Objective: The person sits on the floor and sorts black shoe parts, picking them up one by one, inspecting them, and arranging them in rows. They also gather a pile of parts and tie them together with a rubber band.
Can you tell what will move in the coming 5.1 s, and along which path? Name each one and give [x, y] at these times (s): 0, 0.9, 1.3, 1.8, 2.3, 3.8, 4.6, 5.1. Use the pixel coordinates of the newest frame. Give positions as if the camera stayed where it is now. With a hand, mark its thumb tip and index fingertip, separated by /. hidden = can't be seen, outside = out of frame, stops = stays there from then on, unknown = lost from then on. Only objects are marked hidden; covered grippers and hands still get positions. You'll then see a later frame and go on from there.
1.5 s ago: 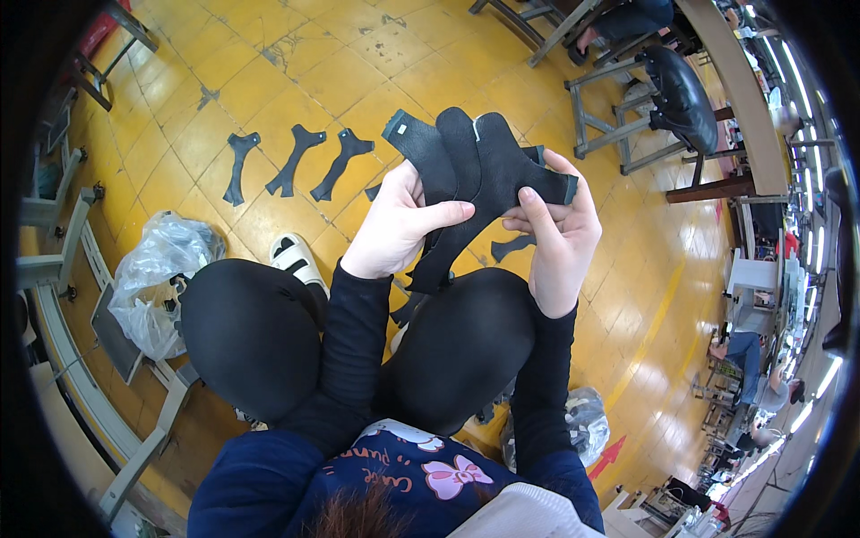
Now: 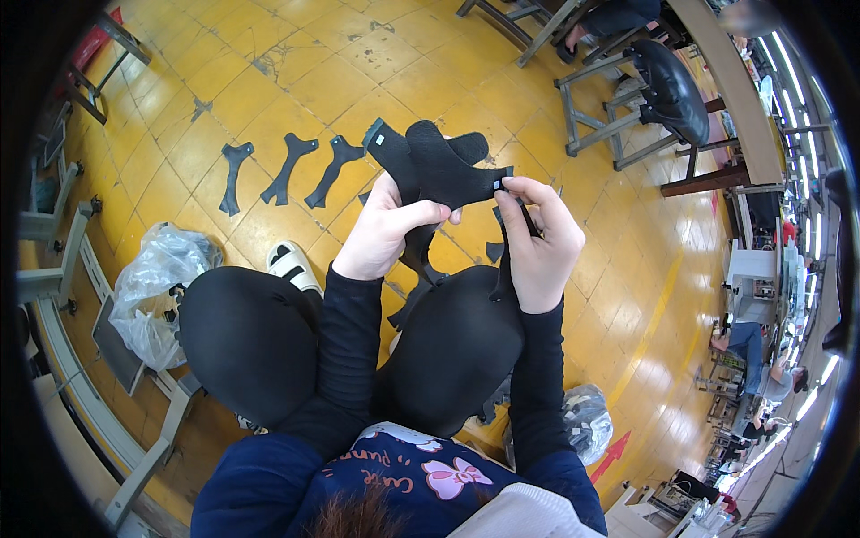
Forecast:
black Y-shaped shoe part with size label: [395, 156] [400, 151] [387, 148] [392, 147] [454, 172] hidden hidden hidden
black Y-shaped shoe part with teal tip: [443, 172] [445, 164] [434, 158] [536, 177] [484, 165] [441, 242] stops
black Y-shaped shoe part: [511, 256] [499, 258] [502, 256] [550, 237] [517, 245] hidden hidden hidden
left hand: [444, 212]/[450, 175] [441, 194]/[447, 178] [429, 179]/[443, 167] [398, 145]/[424, 133] [461, 191]/[470, 162] [430, 256]/[434, 254] [439, 265]/[446, 257] [435, 259]/[443, 251]
right hand: [502, 196]/[513, 184] [492, 203]/[501, 197] [502, 191]/[517, 180] [567, 195]/[578, 193] [521, 193]/[527, 182] [469, 236]/[460, 237] [443, 369]/[460, 370] [441, 366]/[450, 372]

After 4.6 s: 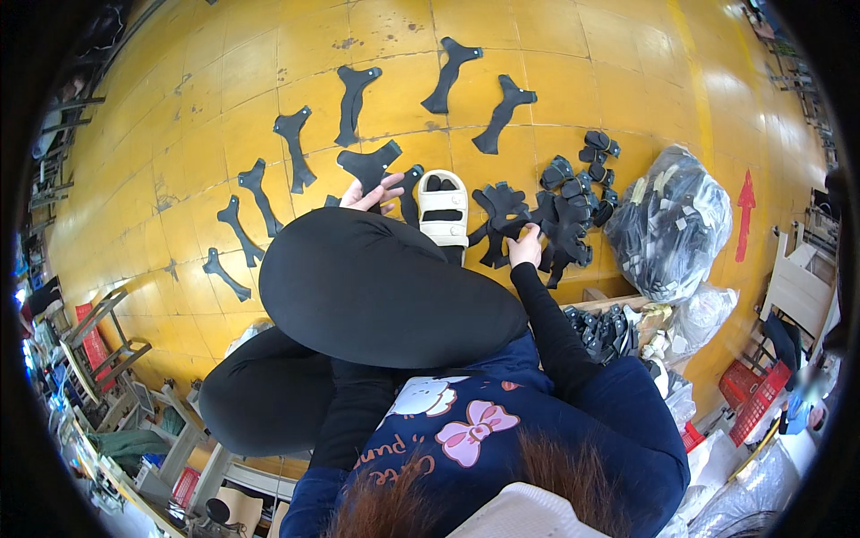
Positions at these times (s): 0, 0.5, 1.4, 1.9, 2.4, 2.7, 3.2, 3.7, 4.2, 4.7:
black Y-shaped shoe part with teal tip: [370, 167] [362, 165] [348, 179] [344, 172] [334, 177] [326, 175] [325, 180] [317, 173] [233, 193] [194, 240]
left hand: [380, 186]/[386, 170] [372, 186]/[377, 168] [371, 181]/[365, 182] [364, 177]/[350, 155] [359, 174]/[342, 154] [355, 171]/[350, 160] [346, 177]/[346, 180] [331, 165]/[334, 159] [201, 212]/[235, 149] [197, 240]/[199, 191]
right hand: [510, 240]/[528, 229] [508, 238]/[521, 237] [508, 238]/[524, 233] [522, 227]/[528, 229] [537, 233]/[555, 230] [497, 230]/[515, 214] [506, 238]/[503, 234] [519, 218]/[523, 200] [540, 204]/[543, 203] [537, 208]/[543, 194]

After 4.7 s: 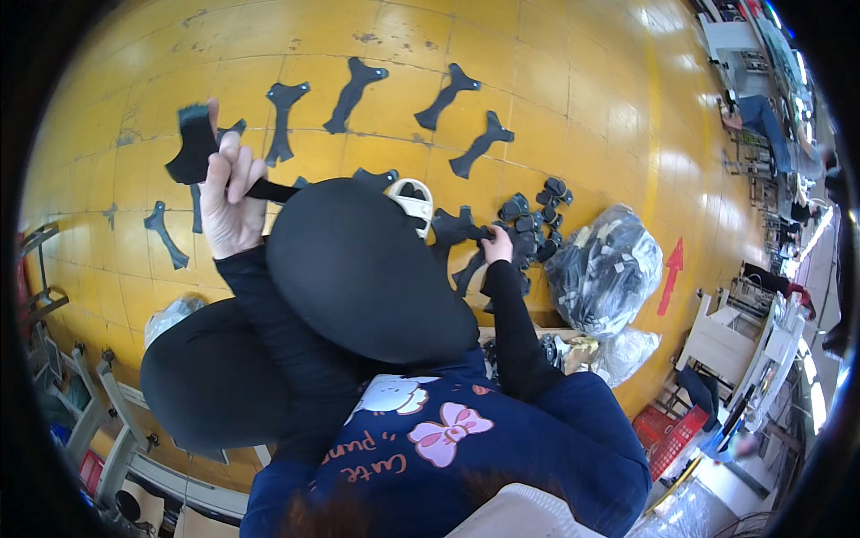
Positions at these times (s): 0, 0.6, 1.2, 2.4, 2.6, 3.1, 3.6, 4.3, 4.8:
black Y-shaped shoe part with teal tip: [196, 155] [204, 172] [250, 88] [207, 111] [152, 144] [119, 162] [151, 124] [170, 95] [173, 102]
textured black shoe part with teal tip: [460, 229] [490, 221] [542, 100] [176, 42] [167, 48] [553, 26] [475, 246] [471, 236] [471, 236]
black shoe part with white underside: hidden hidden [488, 186] [488, 186] [488, 186] [488, 186] [488, 186] [490, 179] [505, 196]
left hand: [204, 153]/[221, 106] [198, 145]/[218, 137] [244, 114]/[266, 69] [291, 192]/[232, 107] [210, 184]/[185, 124] [141, 182]/[152, 168] [150, 146]/[160, 142] [167, 116]/[186, 93] [167, 124]/[183, 110]
right hand: [481, 240]/[489, 228] [509, 223]/[513, 222] [560, 109]/[572, 85] [219, 16]/outside [222, 24]/outside [569, 45]/[552, 28] [455, 251]/[465, 250] [457, 204]/[474, 208] [490, 205]/[490, 208]

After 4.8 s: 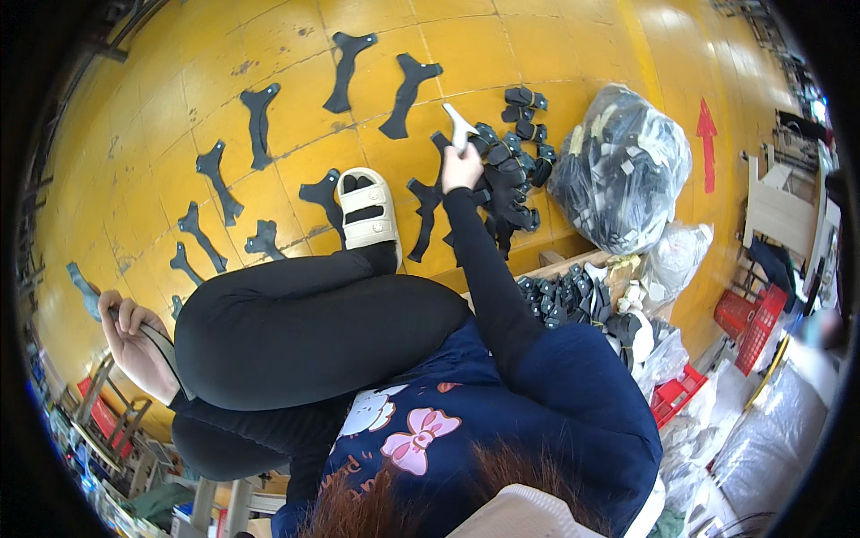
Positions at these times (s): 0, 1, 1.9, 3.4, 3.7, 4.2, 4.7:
black Y-shaped shoe part with teal tip: [94, 301] [98, 315] [96, 308] [103, 306] [103, 303] [103, 297] [104, 316]
plain black Y-shaped shoe part: hidden hidden hidden hidden hidden [515, 218] [496, 205]
black shoe part with white underside: [461, 130] [448, 152] stops
black Y-shaped shoe part: hidden [469, 196] [434, 201] stops
black Y-shaped shoe part: hidden hidden hidden [501, 210] [487, 206] [470, 221] [455, 221]
left hand: [102, 313]/[102, 300] [109, 328]/[109, 318] [107, 321]/[108, 312] [114, 317]/[116, 308] [114, 315]/[116, 305] [112, 308]/[117, 294] [115, 328]/[112, 302]
right hand: [451, 146]/[455, 148] [462, 215]/[474, 212] [451, 217]/[462, 210] [494, 227]/[520, 222] [483, 219]/[493, 217] [488, 223]/[500, 223] [499, 209]/[508, 204]

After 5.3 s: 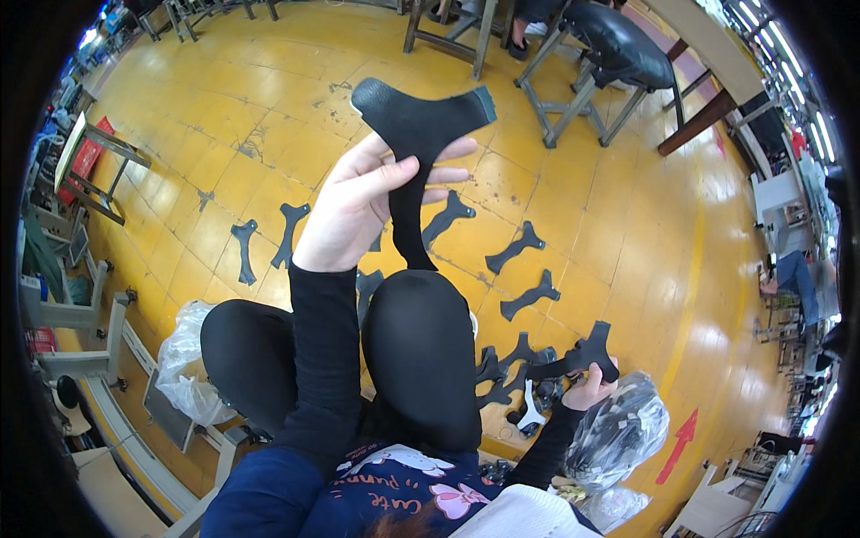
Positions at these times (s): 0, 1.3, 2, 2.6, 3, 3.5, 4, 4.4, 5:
black Y-shaped shoe part with size label: [368, 284] [368, 284] [368, 284] [368, 284] [368, 284] [285, 279] [261, 296] [262, 293] [403, 257]
black Y-shaped shoe part with teal tip: [418, 132] [395, 153] [275, 219] [338, 301] [341, 303] [303, 262] [269, 279] [269, 274] [365, 250]
plain black Y-shaped shoe part: [589, 354] [429, 140] [401, 280] [386, 287] [389, 284] [376, 273] [363, 284] [361, 274] [361, 274]
left hand: [413, 157]/[437, 123] [430, 203]/[426, 144] [291, 220]/[294, 218] [358, 303]/[351, 305] [365, 305]/[355, 304] [307, 273]/[301, 274] [279, 287]/[277, 290] [279, 285]/[277, 287] [383, 260]/[379, 257]
right hand: [595, 364]/[595, 356] [462, 223]/[478, 194] [414, 293]/[416, 289] [394, 318]/[393, 320] [398, 316]/[401, 313] [390, 311]/[391, 304] [381, 323]/[382, 315] [382, 323]/[381, 315] [398, 271]/[398, 266]

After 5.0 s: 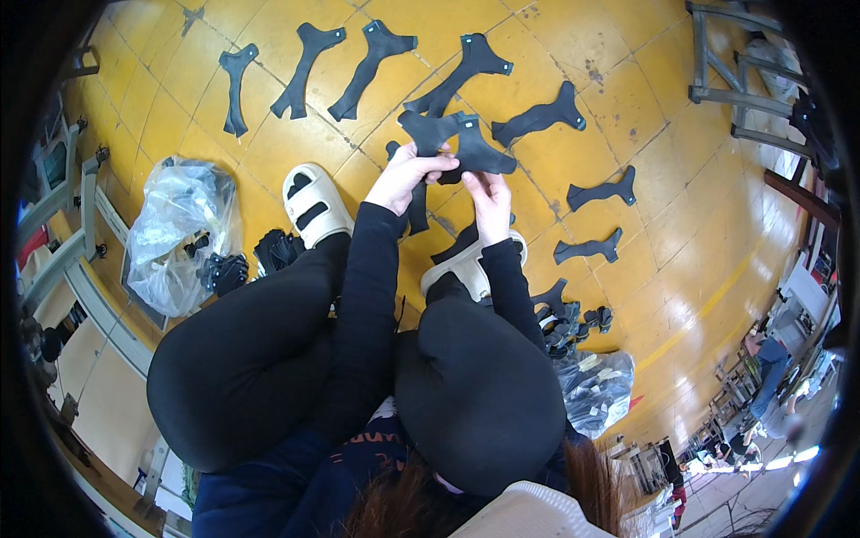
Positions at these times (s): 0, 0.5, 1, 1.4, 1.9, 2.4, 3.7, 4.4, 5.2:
black Y-shaped shoe part with size label: [478, 153] [485, 154] [502, 145] [499, 144] [511, 168] [445, 126] [407, 182] [389, 172] [385, 162]
black Y-shaped shoe part with teal tip: [429, 132] [438, 126] [460, 124] [459, 123] [349, 116] [409, 120] [369, 151] [345, 154] [350, 153]
plain black Y-shaped shoe part: [413, 169] [413, 169] [413, 169] [413, 169] [413, 169] [413, 169] [413, 169] [419, 166] [455, 181]
left hand: [452, 158]/[447, 149] [418, 119]/[454, 127] [477, 169]/[489, 148] [477, 165]/[487, 140] [373, 121]/[385, 122] [430, 138]/[431, 131] [390, 150]/[391, 154] [367, 158]/[361, 152] [369, 158]/[355, 155]
right hand: [466, 174]/[467, 163] [484, 176]/[482, 177] [503, 172]/[499, 175] [504, 169]/[500, 172] [504, 189]/[506, 187] [436, 154]/[442, 152] [421, 192]/[422, 180] [430, 174]/[432, 155] [476, 188]/[480, 177]

